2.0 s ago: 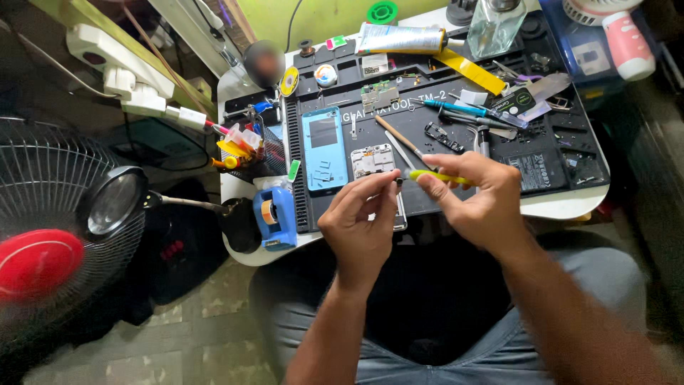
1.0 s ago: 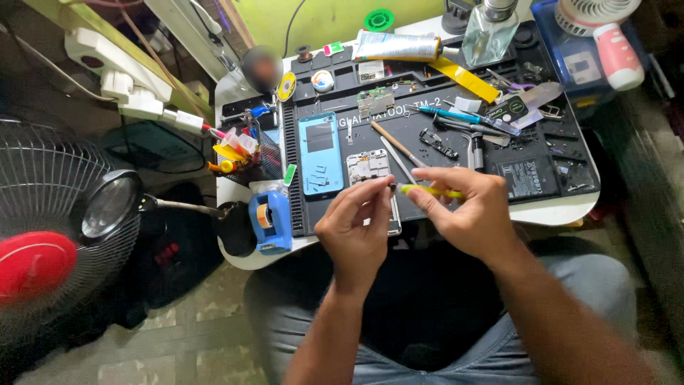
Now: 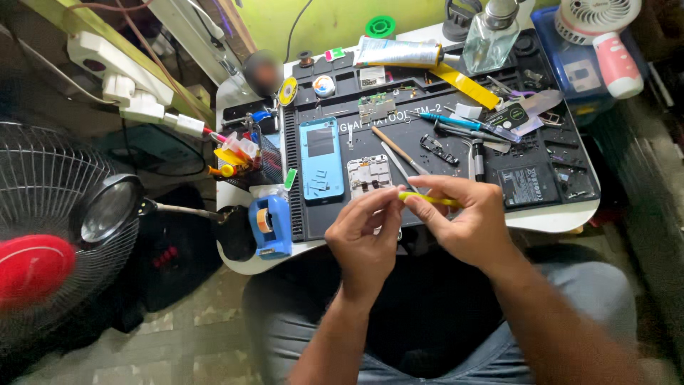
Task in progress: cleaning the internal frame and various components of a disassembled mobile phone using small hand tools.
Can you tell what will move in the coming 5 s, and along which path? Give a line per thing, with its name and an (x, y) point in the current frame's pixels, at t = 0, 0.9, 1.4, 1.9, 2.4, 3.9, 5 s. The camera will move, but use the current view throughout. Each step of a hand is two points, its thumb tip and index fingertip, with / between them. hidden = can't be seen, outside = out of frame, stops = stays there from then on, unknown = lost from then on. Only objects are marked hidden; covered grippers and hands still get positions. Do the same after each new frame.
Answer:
yellow-handled hand tool: (427, 199) (425, 201) (429, 198) (430, 195) (427, 198) (457, 169) (472, 150)
tiny black phone component: hidden hidden (394, 197) (391, 196) (379, 187) hidden hidden
left hand: (401, 203)/(397, 189) (396, 204)/(389, 189) (391, 202)/(384, 187) (390, 201)/(382, 184) (378, 194)/(369, 183) (399, 94)/(411, 92) (430, 151)/(434, 138)
right hand: (407, 201)/(404, 184) (403, 202)/(401, 187) (412, 199)/(410, 185) (418, 196)/(416, 182) (412, 201)/(412, 188) (451, 169)/(452, 159) (475, 148)/(475, 142)

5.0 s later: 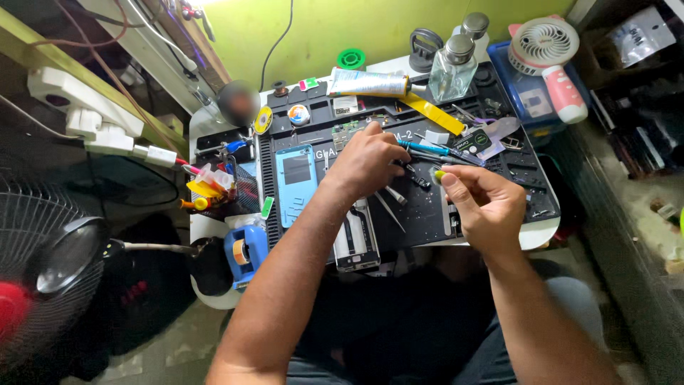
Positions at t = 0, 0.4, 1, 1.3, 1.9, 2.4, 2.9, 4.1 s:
yellow-handled hand tool: (441, 176) (442, 176) (444, 175) (446, 173) (402, 205) (402, 225) (394, 214) (288, 195)
black plastic phone speaker module: (415, 176) (407, 172) (391, 122) stops
left hand: (404, 175)/(406, 163) (400, 175)/(406, 161) (382, 124)/(381, 118) (384, 118)/(376, 101) (308, 216)/(305, 213) (290, 226)/(282, 212) (280, 231)/(275, 197) (279, 238)/(274, 195)
right hand: (444, 175)/(443, 169) (445, 173)/(446, 167) (448, 174)/(447, 169) (452, 171)/(450, 165) (394, 215)/(393, 212) (405, 238)/(399, 226) (387, 221)/(385, 215) (300, 204)/(300, 198)

